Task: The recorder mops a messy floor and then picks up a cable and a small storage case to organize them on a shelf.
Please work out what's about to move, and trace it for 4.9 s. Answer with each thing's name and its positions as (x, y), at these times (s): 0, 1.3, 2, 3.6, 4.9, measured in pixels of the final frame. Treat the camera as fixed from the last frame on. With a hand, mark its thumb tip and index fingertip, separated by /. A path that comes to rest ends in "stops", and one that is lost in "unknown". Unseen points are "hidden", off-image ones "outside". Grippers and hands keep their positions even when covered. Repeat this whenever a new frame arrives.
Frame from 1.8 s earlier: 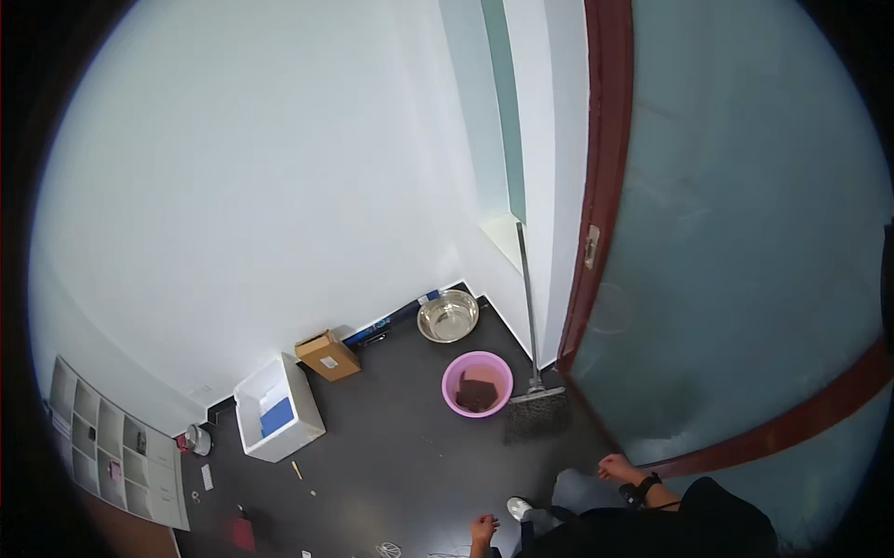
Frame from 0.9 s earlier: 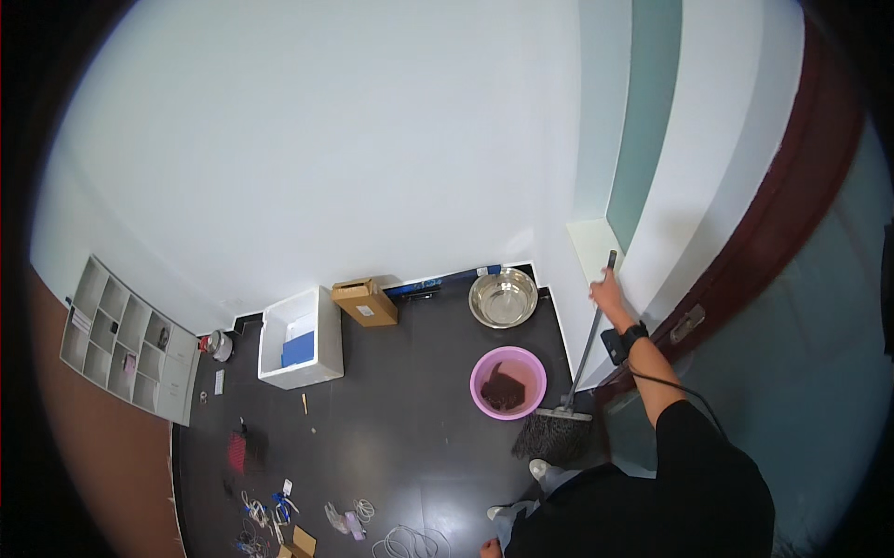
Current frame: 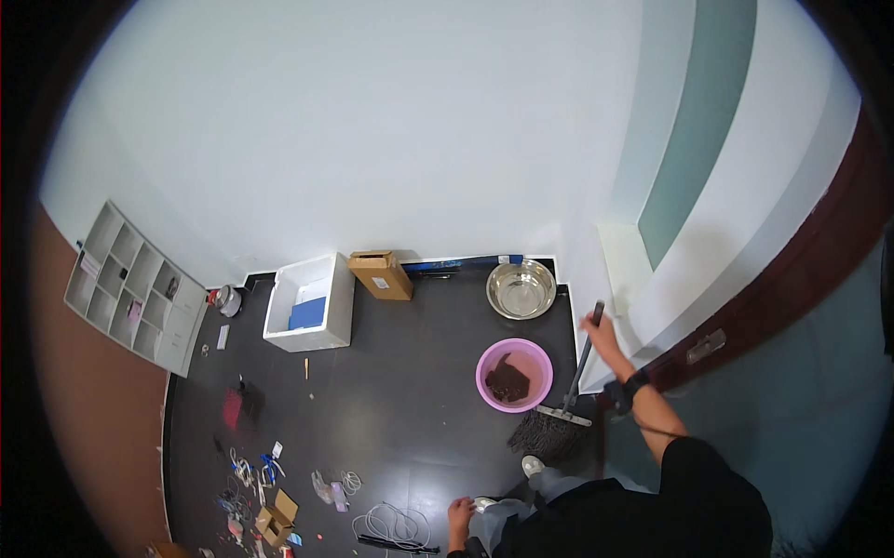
gray string mop: (580, 371) outside (271, 473) (175, 324) (141, 315)
left hand: (466, 498)/(468, 497) (400, 528)/(405, 523) (334, 485)/(340, 483) (223, 364)/(225, 361) (183, 346)/(183, 343)
right hand: (581, 319)/(586, 324) (342, 514)/(372, 516) (206, 455)/(221, 440) (153, 288)/(159, 282) (122, 288)/(127, 284)

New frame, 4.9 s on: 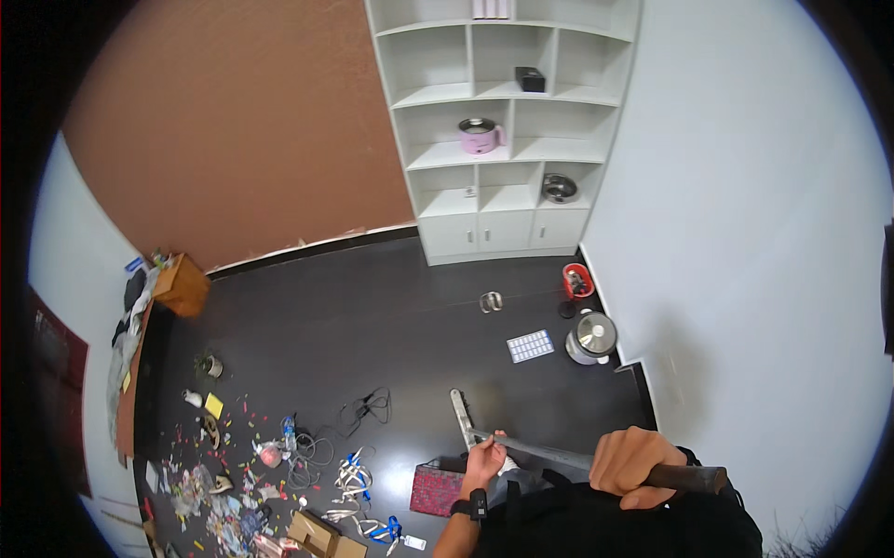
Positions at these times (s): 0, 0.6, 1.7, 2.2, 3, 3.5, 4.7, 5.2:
gray string mop: (520, 446) (437, 356) (307, 283) (270, 260) (226, 244) (197, 250) (149, 260) (129, 282)
left hand: (489, 437)/(495, 433) (432, 391)/(435, 386) (340, 336)/(341, 332) (302, 311)/(302, 308) (253, 289)/(254, 287) (227, 285)/(227, 283) (168, 284)/(170, 281) (147, 297)/(149, 294)
right hand: (626, 502)/(651, 478) (474, 266)/(497, 258) (273, 189)/(287, 184) (236, 180)/(252, 177) (204, 181)/(212, 178) (168, 200)/(177, 197) (132, 229)/(135, 227) (113, 252)/(117, 251)

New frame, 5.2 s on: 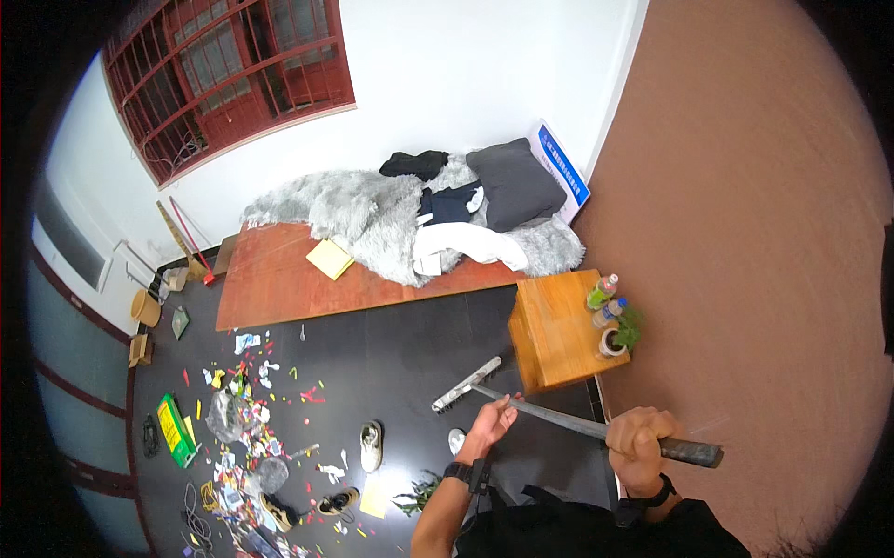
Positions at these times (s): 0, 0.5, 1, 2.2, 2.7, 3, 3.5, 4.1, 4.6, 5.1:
gray string mop: (522, 406) (451, 325) (452, 350) (500, 409) (518, 437) (513, 434) (474, 376) (450, 357) (472, 396) (519, 451)
left hand: (507, 396)/(516, 396) (469, 345)/(476, 346) (482, 385)/(490, 387) (535, 450)/(538, 453) (545, 478)/(548, 485) (543, 479)/(544, 488) (501, 427)/(503, 436) (475, 411)/(477, 420) (513, 455)/(517, 462) (564, 499)/(567, 502)
right hand: (639, 433)/(641, 451) (491, 375)/(499, 388) (479, 386)/(483, 394) (557, 491)/(554, 465) (552, 497)/(552, 500) (550, 496)/(552, 509) (505, 443)/(504, 452) (475, 428)/(474, 435) (521, 474)/(519, 482) (578, 527)/(578, 535)

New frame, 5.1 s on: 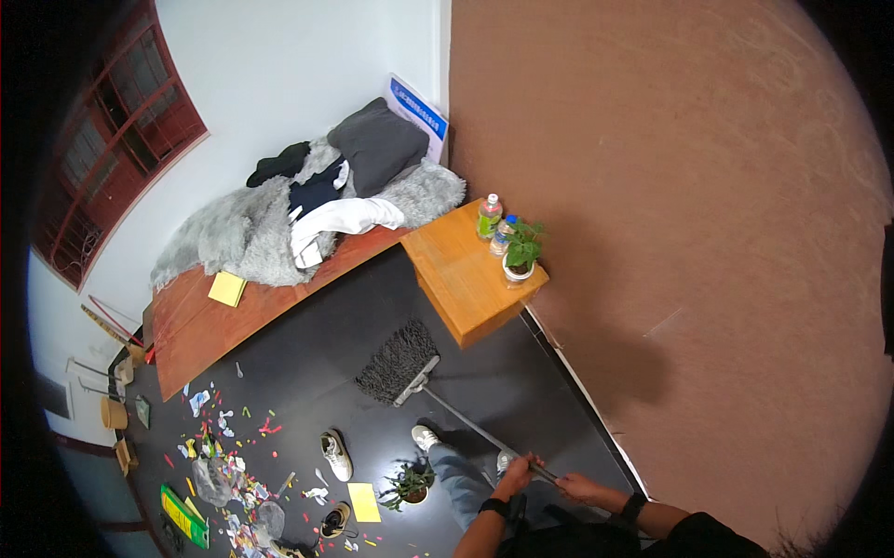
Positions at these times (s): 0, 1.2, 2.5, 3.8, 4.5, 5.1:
gray string mop: (461, 418) (399, 336) (462, 435) (514, 534) outside outside
left hand: (532, 452)/(535, 455) (444, 383)/(445, 389) (504, 467)/(513, 475) (550, 554)/(554, 557) outside outside
right hand: (556, 480)/(559, 488) (447, 406)/(444, 415) (522, 500)/(523, 506) outside outside outside

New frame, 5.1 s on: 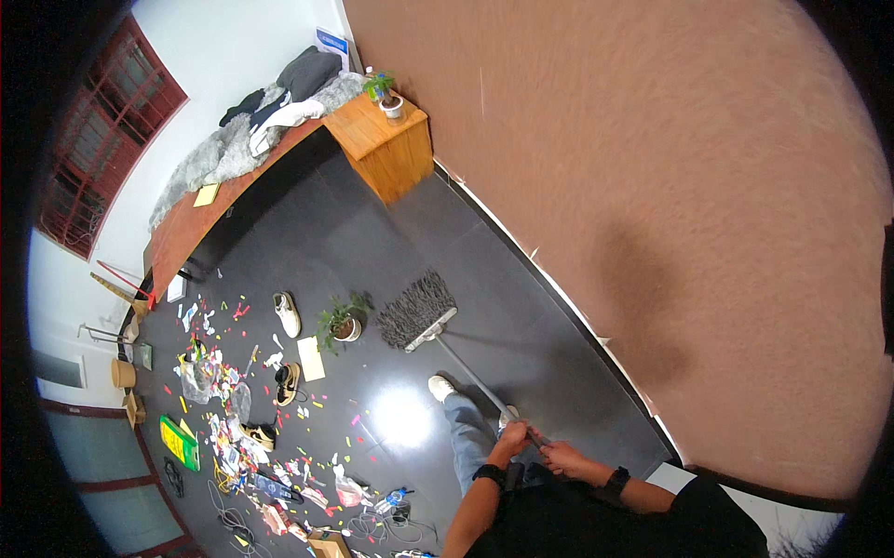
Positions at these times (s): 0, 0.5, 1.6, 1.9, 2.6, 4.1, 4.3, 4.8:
gray string mop: (467, 370) (450, 346) (463, 370) (500, 392) (496, 378) (464, 360) (493, 390) (528, 419)
left hand: (525, 418)/(531, 423) (510, 397)/(512, 402) (506, 406)/(508, 405) (546, 438)/(550, 439) (544, 416)/(549, 415) (498, 391)/(503, 391) (523, 416)/(529, 416) (559, 446)/(564, 447)
right hand: (541, 449)/(538, 455) (522, 421)/(519, 429) (540, 440)/(535, 448) (578, 469)/(575, 478) (577, 446)/(572, 453) (535, 428)/(531, 438) (569, 458)/(564, 466) (614, 494)/(612, 502)

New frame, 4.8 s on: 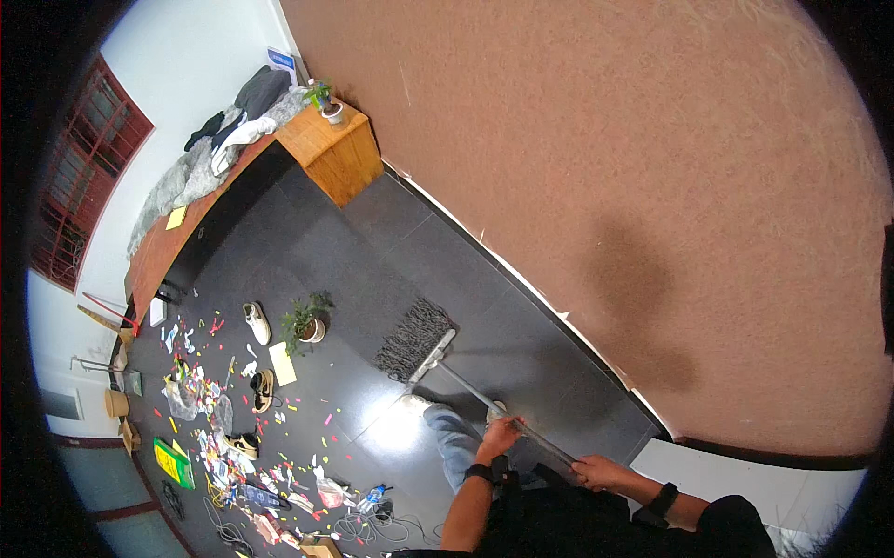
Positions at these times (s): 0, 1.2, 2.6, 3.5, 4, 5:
gray string mop: (472, 391) (469, 414) (511, 442) (499, 363) (447, 326) (327, 232)
left hand: (514, 419)/(521, 420) (503, 433)/(509, 432) (548, 449)/(552, 448) (563, 407)/(563, 403) (497, 350)/(502, 350) (384, 244)/(395, 248)
right hand: (572, 465)/(572, 475) (573, 478)/(568, 489) (620, 518)/(611, 521) (595, 426)/(597, 434) (522, 368)/(527, 373) (429, 244)/(422, 253)

